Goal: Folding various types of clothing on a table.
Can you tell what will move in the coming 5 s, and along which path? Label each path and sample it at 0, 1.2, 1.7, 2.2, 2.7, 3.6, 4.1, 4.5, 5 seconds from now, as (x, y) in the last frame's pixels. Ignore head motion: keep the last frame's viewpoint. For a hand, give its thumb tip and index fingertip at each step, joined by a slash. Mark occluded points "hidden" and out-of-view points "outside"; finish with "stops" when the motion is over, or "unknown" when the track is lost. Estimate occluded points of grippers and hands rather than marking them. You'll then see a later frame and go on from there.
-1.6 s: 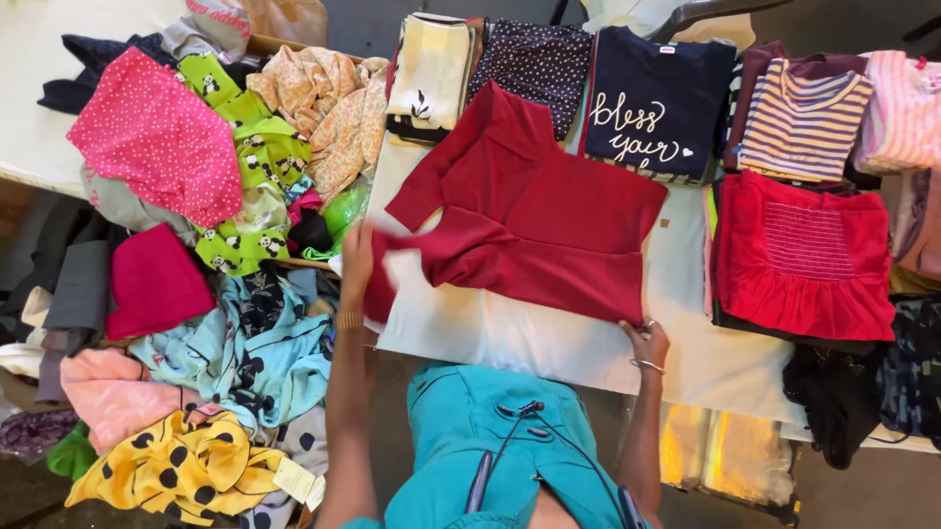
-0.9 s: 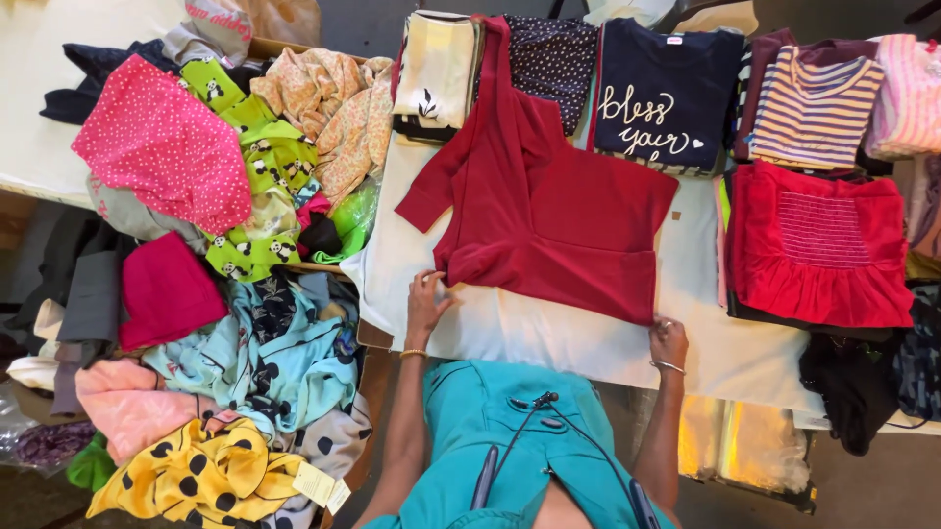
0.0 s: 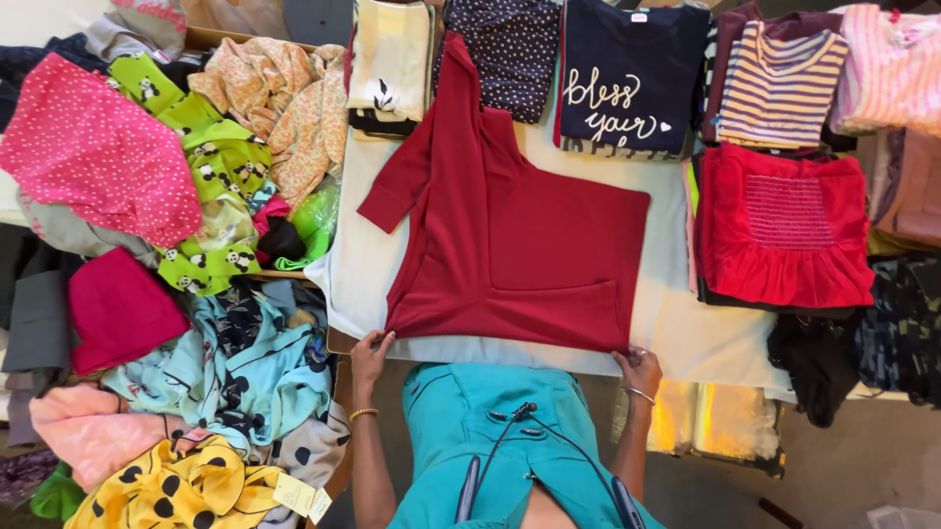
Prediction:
maroon long-sleeve top: (515, 242) (500, 228) (507, 221) (518, 240) (514, 247) (513, 239) (517, 244) (513, 235) (511, 233)
left hand: (392, 332)/(386, 333) (419, 286)/(403, 276) (423, 280)/(407, 269) (424, 286)/(410, 270) (418, 281)/(417, 276) (419, 283)/(414, 278) (415, 283)/(412, 274) (414, 279)/(413, 264) (412, 276)/(412, 260)
right hand: (613, 351)/(630, 348) (445, 53)/(453, 46) (592, 217)/(597, 195) (633, 286)/(634, 288) (661, 313)/(682, 297) (682, 279)/(691, 284) (674, 334)/(681, 327) (652, 304)/(678, 305) (560, 297)/(579, 281)

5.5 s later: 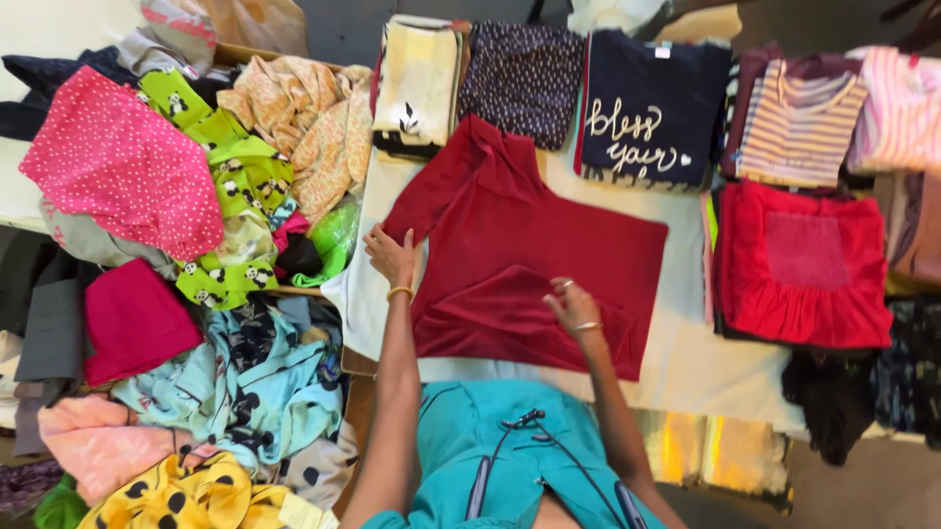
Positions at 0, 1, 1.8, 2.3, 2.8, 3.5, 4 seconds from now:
maroon long-sleeve top: (532, 267) hidden (558, 273) (555, 264) (544, 270) (543, 278) (538, 281)
right hand: (545, 297)/(554, 282) (556, 303)/(557, 297) (664, 13)/(692, 1) (518, 353)/(526, 339) (526, 387)/(543, 377) (626, 247)/(635, 248) (659, 234)/(668, 234)

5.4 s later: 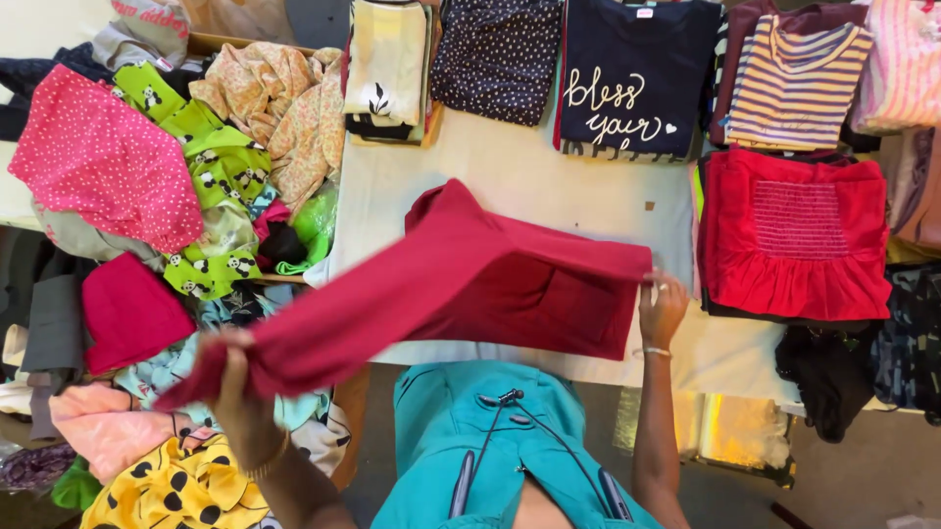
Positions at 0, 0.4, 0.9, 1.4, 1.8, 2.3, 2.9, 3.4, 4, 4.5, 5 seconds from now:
maroon long-sleeve top: (515, 282) (495, 315) (493, 299) (491, 288) (492, 289) (505, 291) (509, 293) (508, 291) (504, 284) (511, 279) (498, 279)
left hand: (243, 349)/(239, 339) (427, 412)/(423, 392) (406, 271)/(436, 235) (431, 266)/(438, 249) (425, 256)/(433, 251) (413, 271)/(416, 267) (409, 264)/(404, 263) (438, 275)/(432, 264) (419, 283)/(391, 265) (569, 306)/(575, 276) (600, 299)/(613, 285)
right hand: (645, 281)/(648, 276) (544, 346)/(563, 305) (497, 427)/(487, 404) (517, 493)/(504, 452) (547, 500)/(523, 463) (648, 314)/(648, 298) (673, 276)/(686, 270) (675, 275)/(689, 274) (601, 289)/(621, 288) (625, 278)/(637, 299) (629, 300)/(625, 313)

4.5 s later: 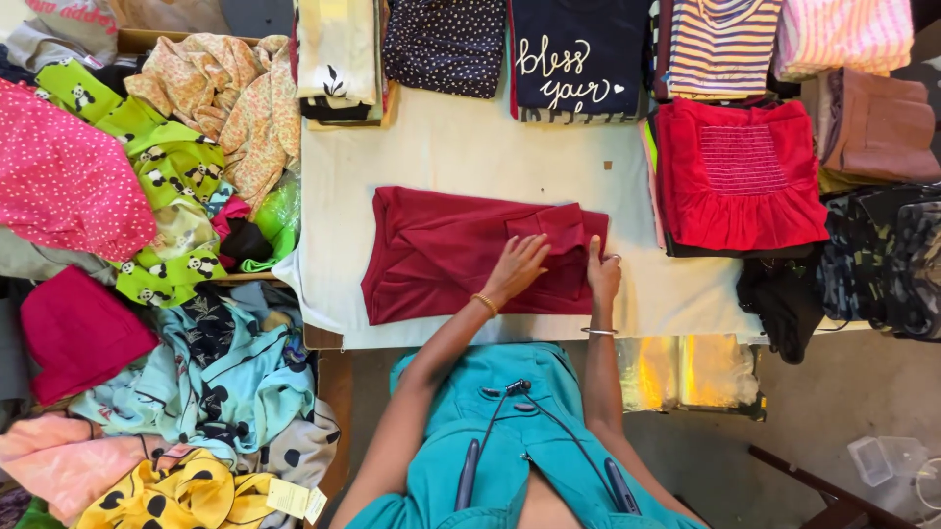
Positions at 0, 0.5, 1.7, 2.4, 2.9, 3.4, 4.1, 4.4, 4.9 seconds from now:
maroon long-sleeve top: (485, 254) (470, 256) (437, 254) (410, 252) (456, 192) (436, 245) (442, 260) (510, 309) (730, 74)
left hand: (545, 271)/(547, 241) (573, 260)/(583, 245) (406, 248)/(383, 229) (416, 240)/(385, 238) (382, 200)/(429, 196) (376, 259)/(377, 245) (400, 278)/(385, 248) (459, 294)/(458, 256) (719, 27)/(719, 17)
right hand: (593, 239)/(606, 259) (600, 260)/(596, 274) (403, 305)/(415, 279) (426, 262)/(436, 248) (436, 272)/(406, 241) (470, 284)/(497, 271) (484, 288)/(503, 272) (577, 311)/(569, 303) (843, 49)/(853, 32)

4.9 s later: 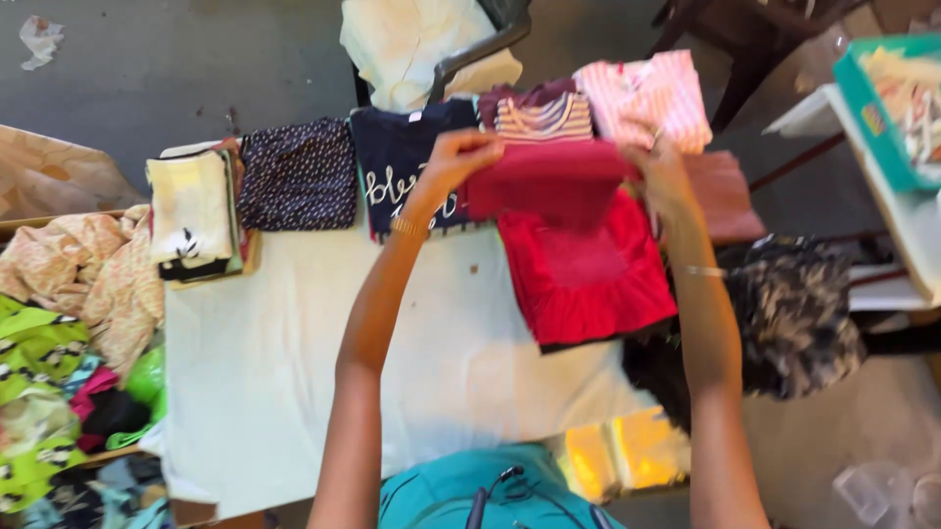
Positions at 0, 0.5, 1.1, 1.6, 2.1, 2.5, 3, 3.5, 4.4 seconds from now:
maroon long-sleeve top: (551, 179) (538, 139) (501, 149) stops
light blue floral shirt: outside outside outside outside outside outside outside outside (257, 355)
left hand: (497, 156)/(501, 146) (514, 189)/(509, 173) (441, 296)/(437, 291) (327, 441)/(323, 435) (211, 497)/(183, 498) (180, 492)/(165, 502) (124, 509)/(93, 516) outside (179, 528)/(172, 520)
right hand: (620, 153)/(625, 137) (591, 178)/(588, 166) (580, 221)/(589, 204) (416, 335)/(412, 323) (408, 357)/(410, 341) (406, 356)/(411, 347) (400, 376)/(404, 364) (398, 378)/(401, 366) (331, 423)/(340, 412)

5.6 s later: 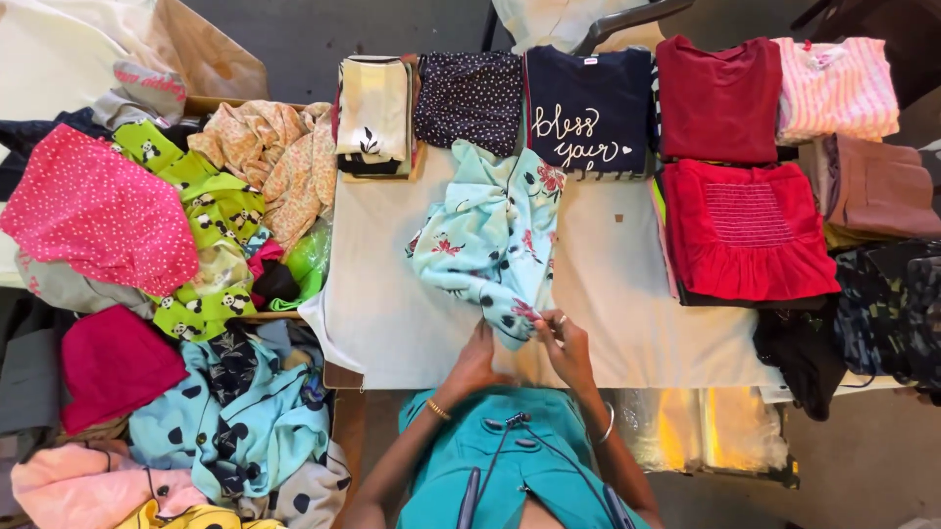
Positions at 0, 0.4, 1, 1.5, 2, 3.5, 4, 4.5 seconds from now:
light blue floral shirt: (493, 235) (465, 263) (457, 248) (442, 258) (434, 270) (468, 403) (495, 203) (477, 198)
left hand: (520, 378)/(496, 316) (487, 319)/(481, 304) (445, 330)/(454, 312) (448, 379)/(449, 343) (427, 390)/(361, 332) (336, 321)/(344, 310) (411, 223)/(370, 203) (439, 316)/(397, 322)
right hand: (538, 325)/(538, 324) (514, 342)/(534, 298) (611, 313)/(612, 308) (495, 322)/(488, 300) (483, 335)/(469, 325) (741, 428)/(733, 396) (638, 283)/(663, 262) (532, 262)/(544, 237)

